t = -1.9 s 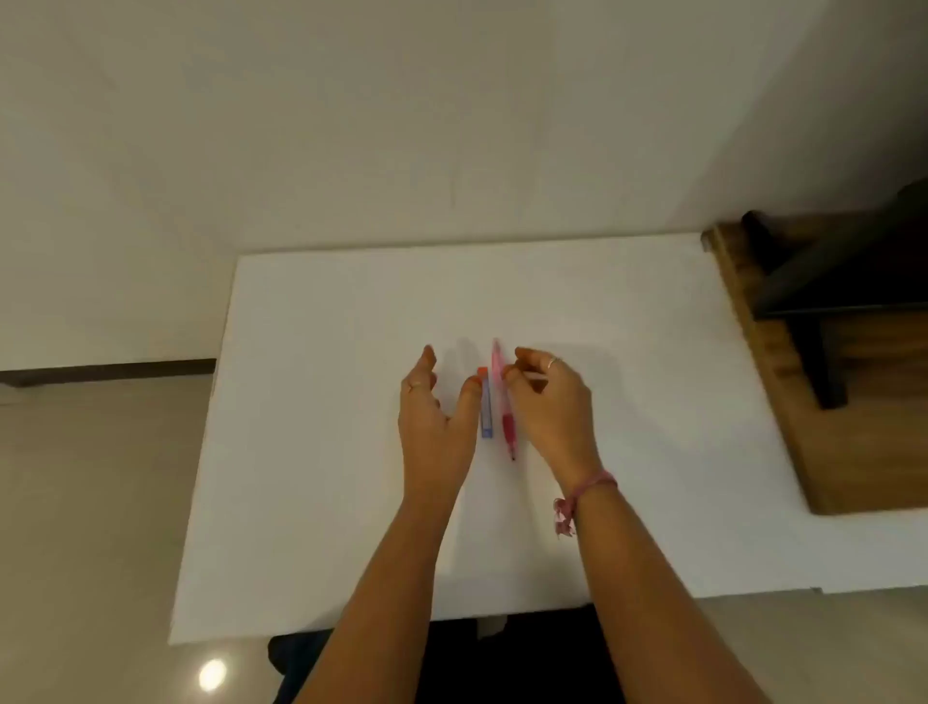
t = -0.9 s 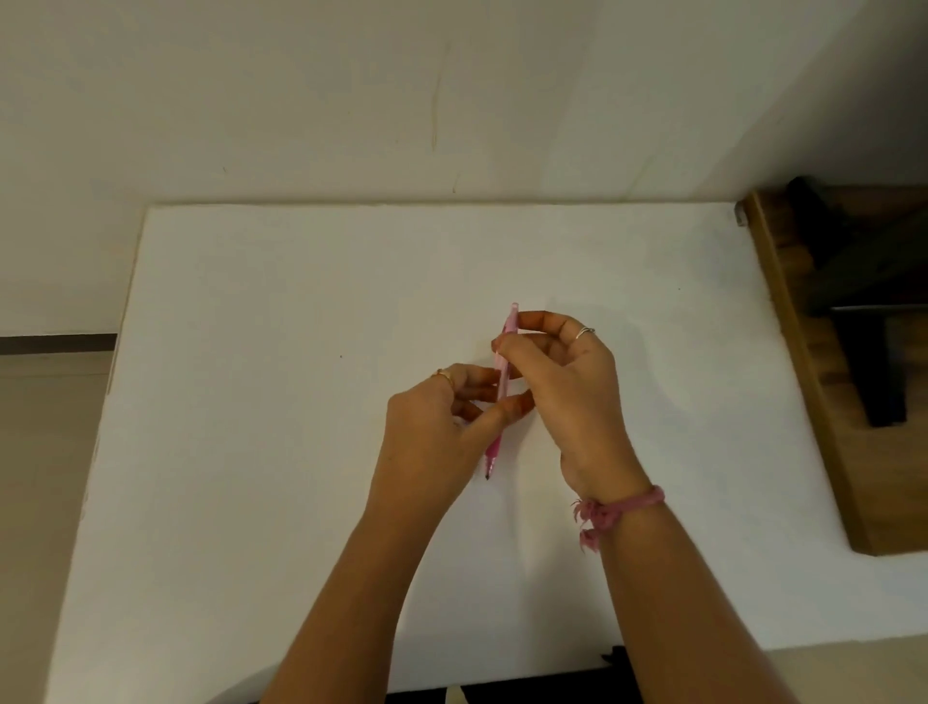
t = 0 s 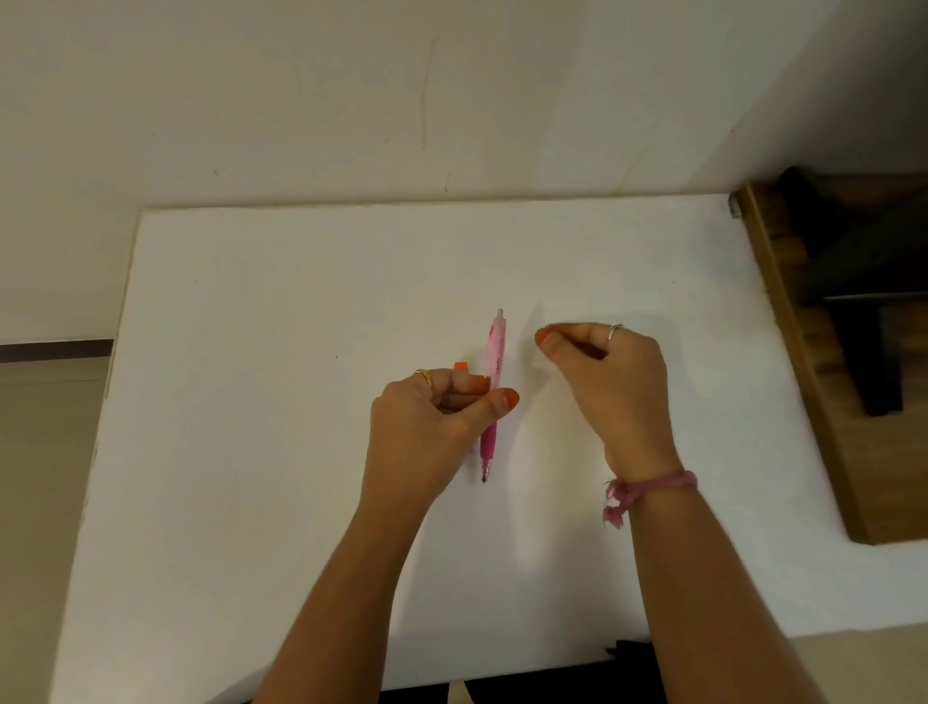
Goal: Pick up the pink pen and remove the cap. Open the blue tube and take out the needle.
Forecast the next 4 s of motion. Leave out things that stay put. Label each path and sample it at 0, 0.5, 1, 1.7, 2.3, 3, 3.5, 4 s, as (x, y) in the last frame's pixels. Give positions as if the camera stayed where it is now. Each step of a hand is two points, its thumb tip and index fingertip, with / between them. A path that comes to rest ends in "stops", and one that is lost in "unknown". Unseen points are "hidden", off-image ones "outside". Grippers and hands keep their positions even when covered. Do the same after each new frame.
pink mechanical pencil: (492, 395) (496, 399) (506, 395) (484, 390) (473, 376) (505, 390) stops
blue lead tube: (461, 426) (461, 426) (461, 426) (461, 426) (461, 426) (461, 426) (462, 385) (408, 338)
orange tube cap: (461, 366) (461, 366) (461, 366) (461, 366) (461, 366) (461, 366) (481, 343) (444, 419)
small pink pencil cap: (526, 331) (538, 354) stops
small grey eraser plug: (500, 314) (508, 318) (526, 312) hidden hidden hidden hidden (555, 362)
left hand: (518, 391)/(497, 394) (526, 397)/(504, 391) (528, 394)/(519, 382) (505, 378)/(489, 372) (482, 355)/(470, 353) (485, 391)/(447, 385) (491, 379)/(461, 354) (420, 327)/(422, 309)
right hand: (546, 325)/(547, 320) (549, 302)/(546, 312) (538, 302)/(529, 305) (557, 340)/(564, 356) (467, 402)/(476, 366) (494, 380)/(518, 363) (487, 329)/(483, 324) (446, 395)/(439, 392)

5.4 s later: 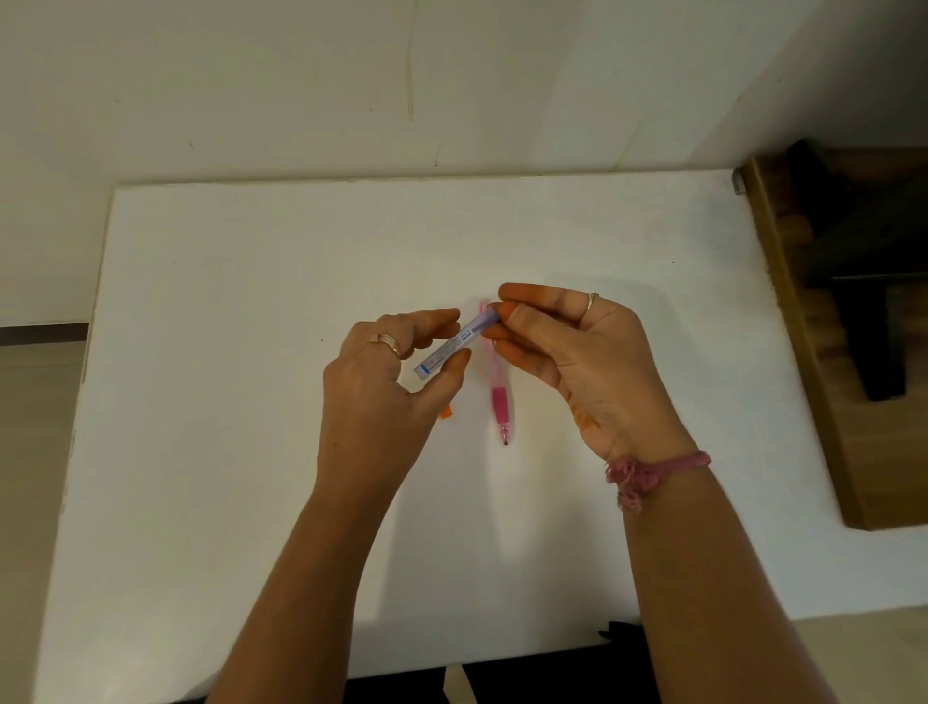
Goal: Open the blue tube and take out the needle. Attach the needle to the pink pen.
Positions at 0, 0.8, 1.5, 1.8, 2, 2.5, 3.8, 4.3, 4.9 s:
pink mechanical pencil: (496, 372) (496, 372) (496, 372) (496, 372) (496, 372) (496, 372) (496, 372) (496, 372) (535, 331)
blue lead tube: (455, 343) (460, 339) (464, 343) (461, 342) (457, 343) (446, 344) (417, 361) (441, 360) (441, 360)
thin pencil lead (needle): hidden (493, 300) (497, 299) (497, 300) (501, 299) hidden (542, 276) (555, 292) (600, 255)
left hand: (465, 348)/(449, 312) (475, 342)/(452, 307) (478, 343)/(457, 307) (476, 341)/(455, 307) (475, 340)/(454, 305) (468, 342)/(446, 306) (435, 349)/(399, 323) (505, 361)/(478, 369) (526, 346)/(508, 337)
right hand: (510, 308)/(501, 291) (511, 286)/(505, 263) (516, 284)/(513, 257) (516, 284)/(517, 251) (521, 283)/(527, 249) (500, 294)/(513, 251) (565, 265)/(568, 241) (575, 275)/(581, 255) (630, 228)/(641, 203)

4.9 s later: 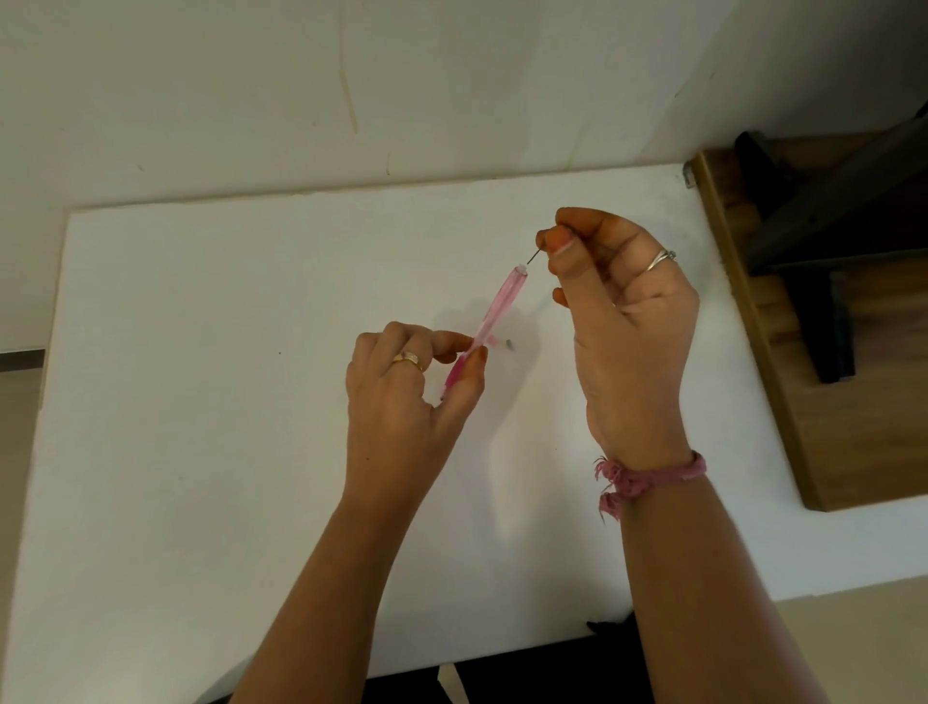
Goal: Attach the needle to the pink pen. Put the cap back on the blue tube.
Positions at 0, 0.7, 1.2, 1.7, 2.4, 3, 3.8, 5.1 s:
pink mechanical pencil: (483, 334) (480, 333) (468, 322) (475, 366) (469, 385) (469, 385) (469, 385) (469, 377)
blue lead tube: (364, 369) (364, 369) (364, 369) (364, 369) (364, 369) (394, 360) (398, 365) (395, 373)
orange tube cap: (400, 417) (400, 417) (400, 417) (400, 417) (398, 414) (450, 321) (446, 334) (394, 351)
left hand: (477, 348)/(462, 341) (474, 347)/(459, 340) (464, 337)/(452, 333) (326, 317)/(337, 296) (360, 325)/(339, 314) (436, 344)/(410, 313) (439, 355)/(415, 326) (501, 382)/(457, 359)
right hand: (560, 230)/(567, 205) (543, 245)/(535, 225) (526, 259)/(515, 245) (455, 349)/(469, 334) (389, 407)/(397, 390) (461, 315)/(458, 299) (462, 324)/(449, 309) (501, 330)/(512, 337)

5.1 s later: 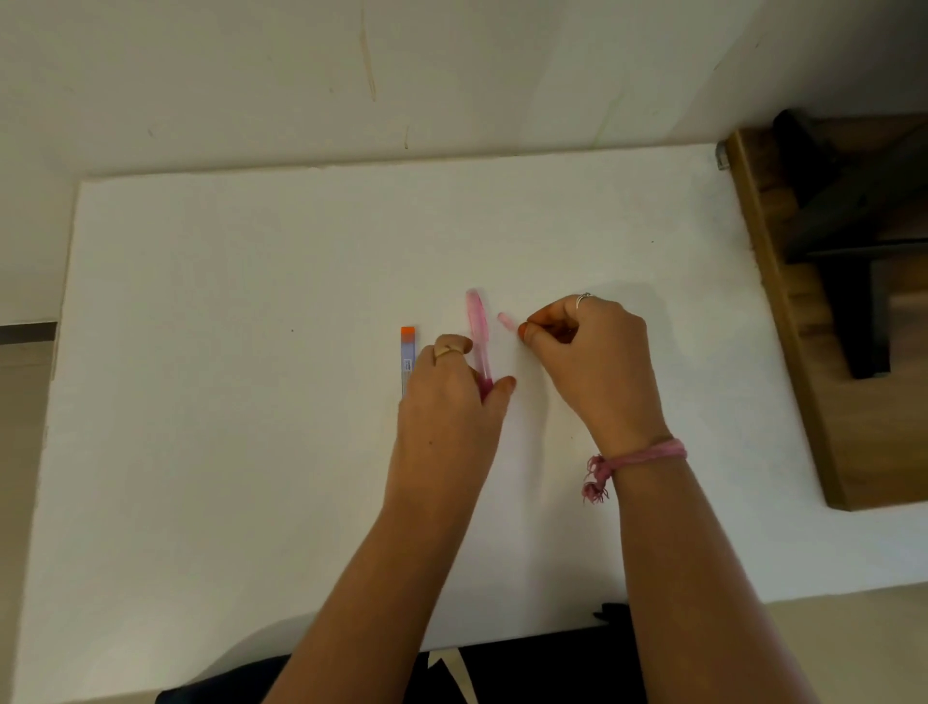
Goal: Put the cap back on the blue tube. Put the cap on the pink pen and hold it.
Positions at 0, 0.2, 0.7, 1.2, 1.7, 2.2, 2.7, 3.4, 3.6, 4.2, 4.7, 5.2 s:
pink mechanical pencil: (483, 361) (487, 345) (515, 323) (511, 324) (500, 327) (509, 334) (490, 325) (484, 337) (486, 341) stops
small pink pencil cap: (508, 321) (508, 321) (508, 321) (508, 321) (508, 321) (508, 321) (508, 321) (533, 255) (533, 254) (538, 253) (538, 258) (536, 261)
small grey eraser plug: (525, 328) (534, 308) (566, 236) (559, 245) (552, 251) (548, 255) (506, 238) (509, 248) (519, 255) hidden hidden hidden
left hand: (515, 367)/(470, 343) (502, 353)/(482, 339) (503, 347)/(509, 322) (496, 347)/(504, 321) (480, 348)/(497, 323) (485, 353)/(513, 335) (476, 349)/(494, 332) (470, 357)/(488, 343) stops
right hand: (517, 314)/(528, 322) (543, 297)/(541, 292) (573, 250)/(558, 227) (567, 256)/(550, 235) (559, 257)/(542, 240) (559, 257)/(542, 242) (554, 257)/(540, 233) (544, 254)/(530, 245) (547, 245)/(532, 236) (550, 246)/(531, 238) (549, 249)/(530, 246) (544, 253)/(526, 244)

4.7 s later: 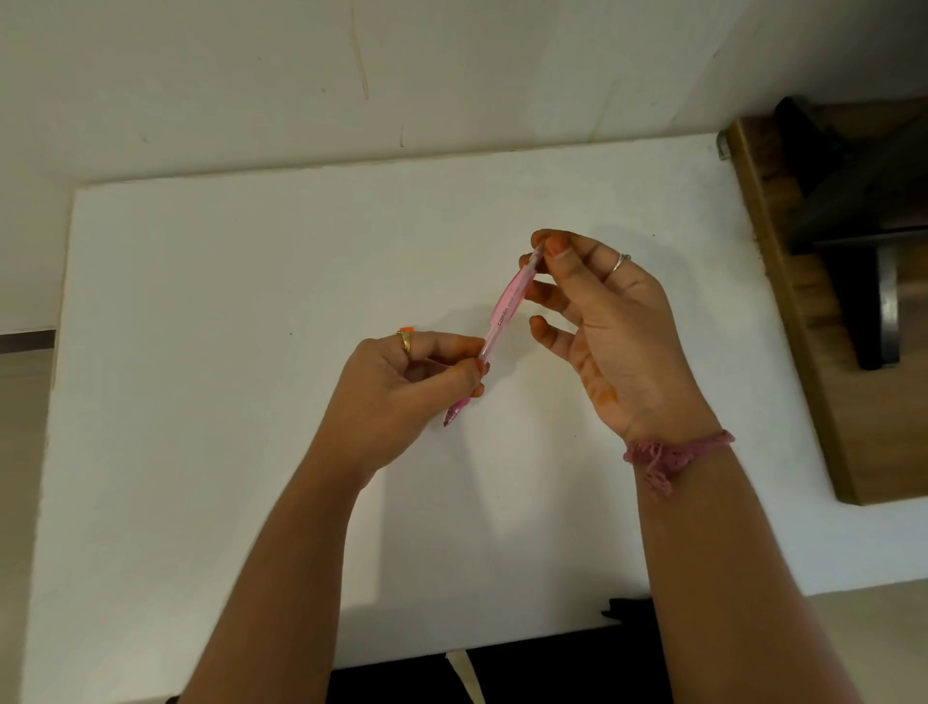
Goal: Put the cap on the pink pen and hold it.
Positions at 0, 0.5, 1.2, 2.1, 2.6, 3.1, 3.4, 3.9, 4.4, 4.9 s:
pink mechanical pencil: (492, 340) (492, 337) (506, 333) (570, 268) (577, 287) (569, 281) (562, 280) (561, 285) (563, 281) (560, 289)
small pink pencil cap: (538, 253) (535, 255) (525, 247) (623, 179) (643, 222) (630, 210) (619, 208) (611, 221) (613, 209) (608, 223)
left hand: (474, 365)/(490, 346) (470, 359)/(493, 341) (497, 356)/(511, 331) (353, 279)/(384, 287) (347, 282)/(378, 290) (348, 278)/(379, 292) (349, 280)/(378, 291) stops
right hand: (549, 243)/(530, 240) (544, 247)/(526, 239) (533, 241)/(511, 236) (652, 198)/(558, 234) (650, 214)/(601, 297) (635, 200)/(586, 293) (626, 203)/(578, 293) (616, 208)/(574, 292) (620, 200)/(571, 285) (611, 216)/(578, 290)

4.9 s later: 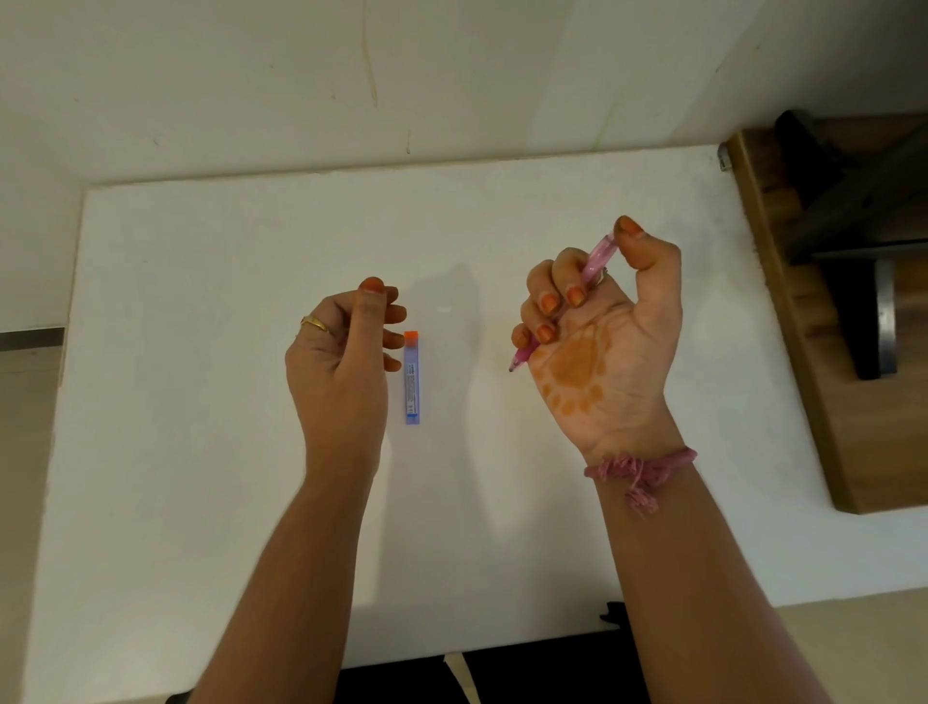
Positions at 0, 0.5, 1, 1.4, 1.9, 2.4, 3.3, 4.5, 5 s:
small pink pencil cap: (613, 237) (616, 228) (619, 228) (616, 232) (620, 227) (624, 228) (632, 226) (646, 241) (651, 229)
right hand: (616, 229)/(583, 300) (617, 220)/(581, 299) (621, 222)/(582, 299) (622, 224)/(589, 294) (623, 222)/(599, 290) (629, 218)/(593, 288) (637, 221)/(589, 295) (652, 232)/(604, 299) (653, 222)/(605, 297)

